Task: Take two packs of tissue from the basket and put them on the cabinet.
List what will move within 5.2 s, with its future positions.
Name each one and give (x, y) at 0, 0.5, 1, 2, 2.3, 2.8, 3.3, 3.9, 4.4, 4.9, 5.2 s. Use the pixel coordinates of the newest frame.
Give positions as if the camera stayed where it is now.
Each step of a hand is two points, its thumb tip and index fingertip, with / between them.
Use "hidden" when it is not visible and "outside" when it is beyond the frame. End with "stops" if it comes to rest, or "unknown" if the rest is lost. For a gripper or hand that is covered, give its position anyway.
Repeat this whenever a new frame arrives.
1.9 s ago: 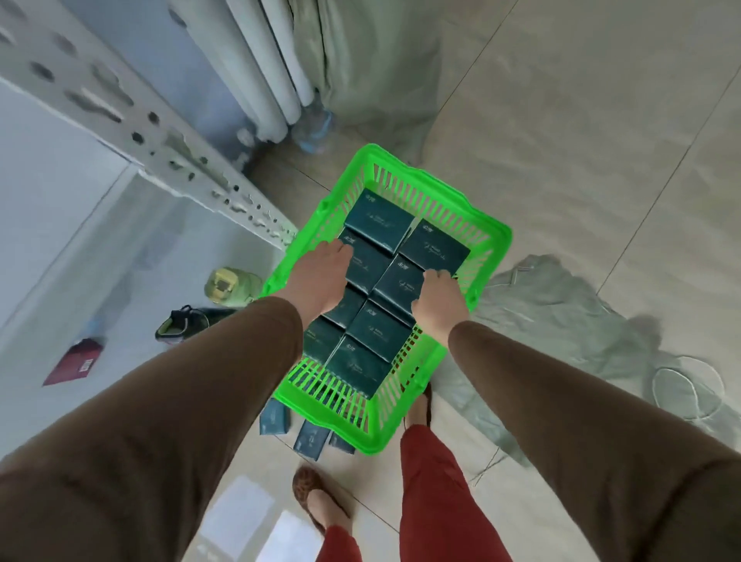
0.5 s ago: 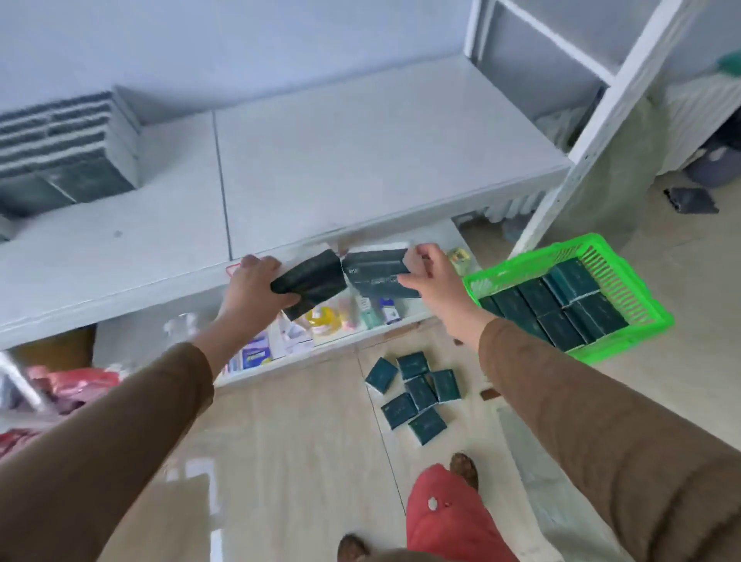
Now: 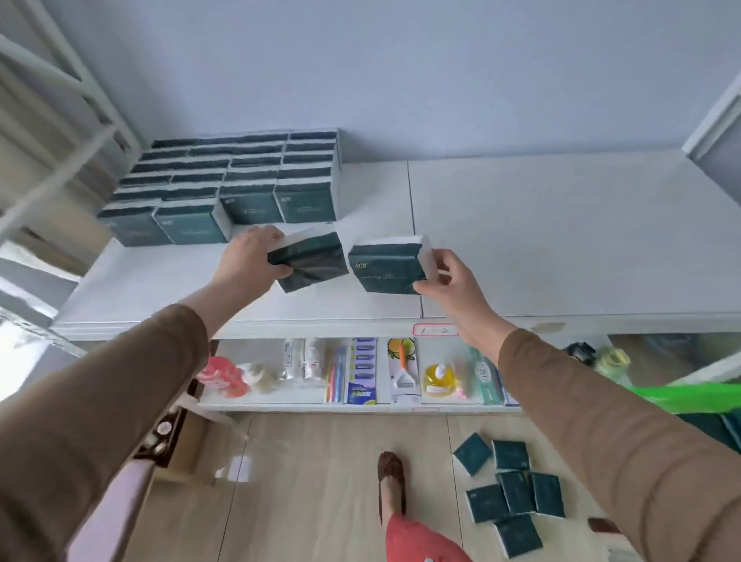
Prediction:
dark green tissue pack: (310, 260) (253, 214) (244, 209) hidden hidden hidden hidden hidden hidden (250, 218) (250, 218)
dark green tissue pack: (388, 265) (318, 218) (306, 216) stops
dark green tissue pack: outside outside outside outside outside outside outside outside (700, 381) (445, 280) (392, 222)
dark green tissue pack: outside outside outside outside outside outside outside outside outside (537, 288) (467, 223)
left hand: (289, 268)/(280, 241) (238, 224)/(238, 199) (233, 221)/(231, 197) (518, 338)/(531, 314) (628, 396)/(637, 374) outside outside outside (671, 382)/(665, 361) (421, 289)/(420, 258) (372, 229)/(372, 203)
right hand: (417, 285)/(422, 261) (342, 234)/(347, 218) (316, 229)/(332, 219) (585, 383)/(596, 362) (723, 455)/(734, 434) outside outside outside outside (570, 311)/(580, 281) (492, 242)/(503, 219)

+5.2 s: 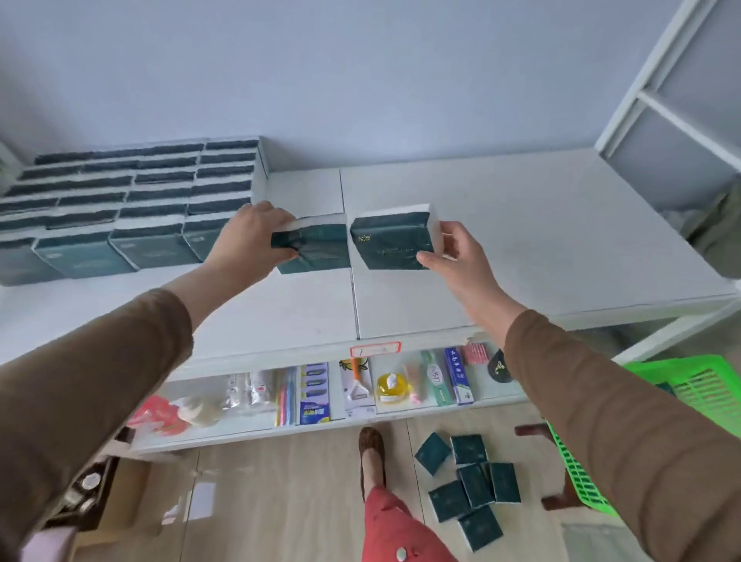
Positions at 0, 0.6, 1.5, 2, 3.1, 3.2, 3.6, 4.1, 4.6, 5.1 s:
dark green tissue pack: (313, 245) (302, 160) (294, 163) (286, 156) stops
dark green tissue pack: (394, 239) (357, 164) (341, 151) stops
dark green tissue pack: (588, 433) (588, 433) (588, 433) (588, 433) (588, 433) (588, 433) (584, 440) (610, 430) (598, 373) (392, 304)
dark green tissue pack: (605, 473) (605, 473) (605, 473) (605, 473) (605, 473) (605, 473) (599, 462) (626, 464) (681, 412) (495, 320)
left hand: (293, 252)/(291, 224) (284, 154)/(284, 138) (283, 162)/(275, 139) (368, 251)/(367, 227) (627, 430)/(628, 413) (607, 428)/(610, 417) (574, 425)/(583, 423) (591, 414)/(596, 413) (578, 385)/(571, 362) (372, 311)/(360, 281)
right hand: (419, 259)/(429, 234) (373, 173)/(381, 161) (364, 171)/(370, 160) (436, 251)/(435, 237) (661, 474)/(662, 462) (638, 477)/(638, 468) (615, 479)/(608, 465) (627, 482)/(639, 475) (675, 431)/(689, 415) (503, 324)/(518, 303)

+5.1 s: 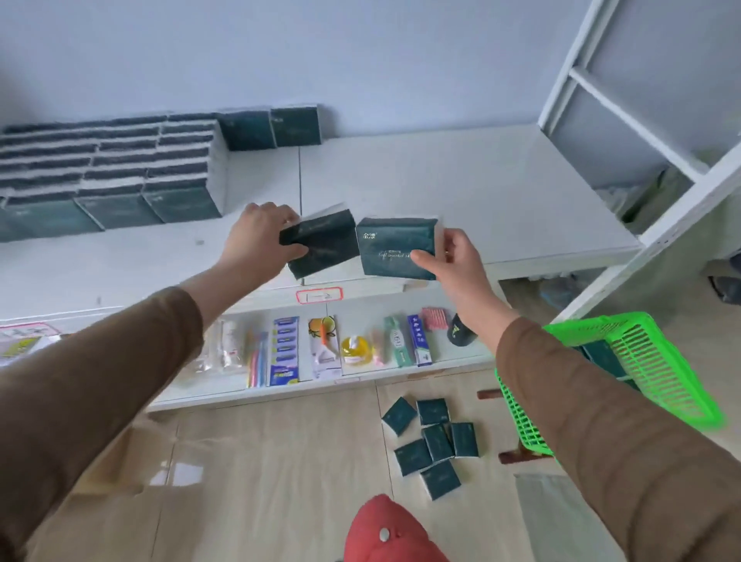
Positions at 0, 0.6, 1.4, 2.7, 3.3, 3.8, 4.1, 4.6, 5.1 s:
dark green tissue pack: (321, 241) (263, 146) (252, 138) hidden hidden hidden hidden hidden (247, 132)
dark green tissue pack: (398, 247) (322, 143) (299, 140) stops
dark green tissue pack: (555, 371) (555, 371) (555, 371) (555, 371) (555, 371) (554, 382) (565, 370) (485, 312) (284, 216)
dark green tissue pack: (588, 401) (588, 401) (588, 401) (588, 401) (588, 401) (567, 408) (570, 403) (551, 329) (354, 217)
left hand: (304, 247)/(294, 223) (249, 148)/(243, 130) (239, 141)/(229, 124) (478, 336)/(486, 317) (567, 375)/(574, 364) (537, 373)/(553, 364) (538, 370)/(544, 361) (463, 318)/(457, 294) (271, 228)/(264, 203)
right hand: (411, 254)/(428, 239) (336, 151)/(346, 141) (311, 147)/(321, 141) (537, 370)/(543, 353) (597, 414)/(606, 411) (576, 429)/(581, 413) (572, 425)/(582, 419) (559, 344)/(575, 332) (375, 228)/(386, 208)

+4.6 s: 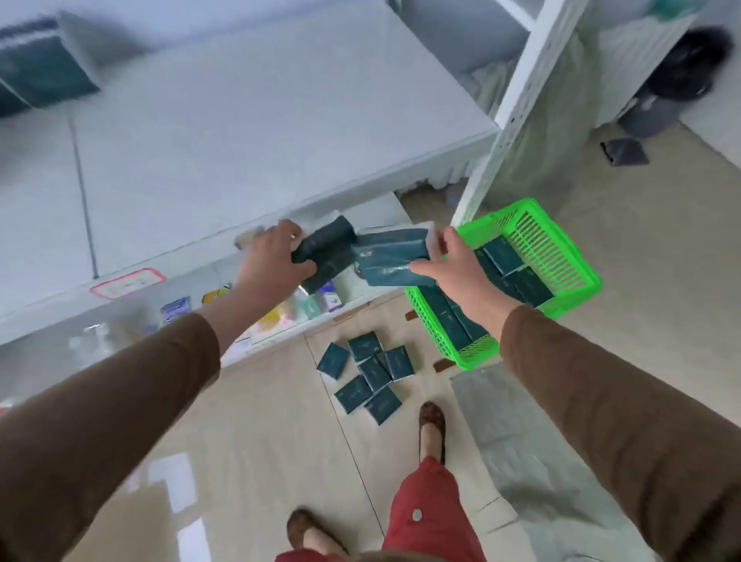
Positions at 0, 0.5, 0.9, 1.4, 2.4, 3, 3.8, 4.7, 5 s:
dark green tissue pack: (324, 253) (8, 197) outside outside outside stops
dark green tissue pack: (394, 255) (114, 176) (70, 92) (72, 97) (67, 86) stops
dark green tissue pack: (482, 269) (482, 269) (482, 269) (482, 269) (482, 269) (482, 269) (488, 276) (380, 250) (120, 254)
dark green tissue pack: (507, 300) (507, 300) (507, 300) (507, 300) (507, 300) (507, 300) (502, 294) (438, 267) (243, 241)
left hand: (309, 264)/(298, 237) outside outside outside (108, 207)/(104, 182) (403, 286)/(409, 266) (471, 268)/(488, 260) (368, 265)/(350, 248) (119, 272)/(94, 247)
right hand: (414, 266)/(427, 249) (124, 184)/(138, 151) (86, 95)/(91, 73) (84, 99)/(95, 80) (197, 204)/(191, 186) (464, 303)/(465, 292) (514, 304)/(516, 293) (448, 283)/(466, 261) (274, 255)/(297, 241)

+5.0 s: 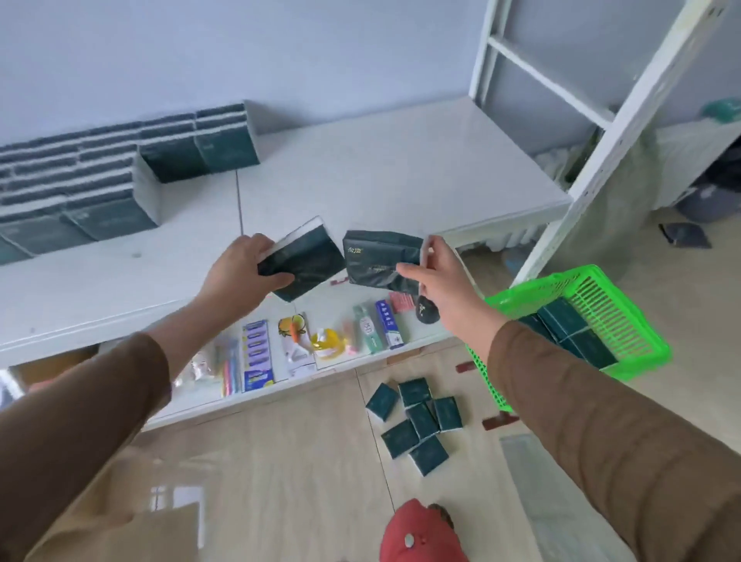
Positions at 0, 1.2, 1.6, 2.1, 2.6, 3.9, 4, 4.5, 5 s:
dark green tissue pack: (303, 260) (184, 174) (184, 175) (179, 167) stops
dark green tissue pack: (384, 261) (228, 156) stops
dark green tissue pack: (563, 317) (563, 317) (563, 317) (563, 317) (563, 317) (558, 331) (551, 328) (420, 269) (211, 217)
dark green tissue pack: (589, 349) (589, 349) (589, 349) (589, 349) (589, 349) (580, 343) (581, 339) (494, 278) (285, 205)
left hand: (289, 274)/(275, 255) (167, 173)/(154, 153) (169, 176)/(153, 153) (253, 242)/(252, 226) (443, 312)/(448, 296) (539, 322)/(545, 316) (535, 327)/(538, 313) (399, 288)/(392, 266) (189, 233)/(177, 204)
right hand: (400, 275)/(422, 265) (249, 169)/(260, 156) (253, 170)/(265, 157) (319, 240)/(321, 224) (506, 336)/(511, 322) (579, 361)/(592, 349) (579, 352)/(592, 342) (503, 292)/(516, 277) (313, 213)/(321, 191)

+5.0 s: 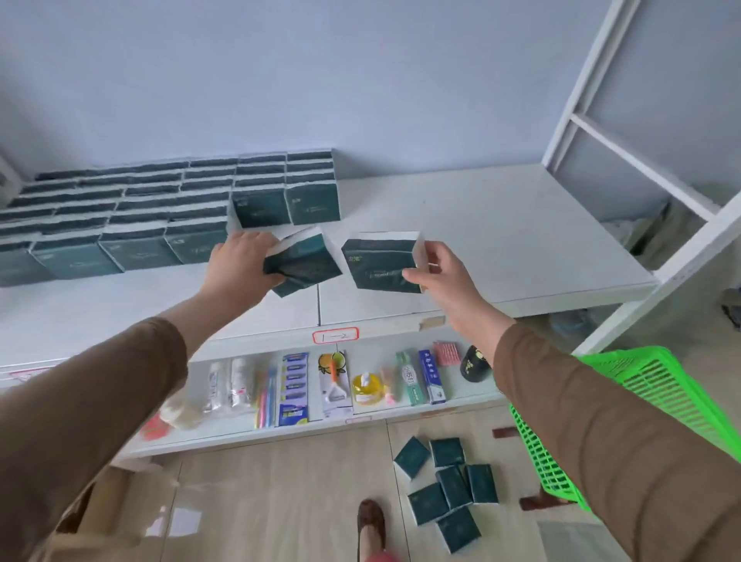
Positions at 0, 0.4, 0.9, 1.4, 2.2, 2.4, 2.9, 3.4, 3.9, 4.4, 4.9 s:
dark green tissue pack: (303, 262) (277, 211) (263, 215) stops
dark green tissue pack: (383, 262) (335, 210) (313, 213) stops
dark green tissue pack: hidden hidden hidden hidden hidden (549, 421) (549, 421) (542, 434) (562, 423) (544, 359) (362, 279)
dark green tissue pack: (560, 461) (560, 461) (560, 461) (560, 461) (560, 461) (560, 461) (560, 461) (553, 454) (575, 448) (602, 377) (447, 265)
left hand: (281, 275)/(274, 246) (260, 222)/(261, 196) (250, 225)/(242, 202) (277, 227)/(271, 205) (548, 382)/(550, 364) (573, 398)/(576, 382) (554, 407)/(559, 404) (544, 421)/(549, 415) (553, 406)/(555, 404) (536, 365)/(527, 345) (350, 289)/(341, 262)
right hand: (404, 272)/(413, 250) (354, 222)/(360, 208) (328, 223)/(340, 208) (345, 241)/(356, 229) (605, 409)/(599, 400) (629, 430)/(626, 423) (587, 462)/(591, 459) (560, 468)/(569, 460) (581, 463)/(592, 456) (612, 392)/(623, 384) (460, 273)/(469, 256)

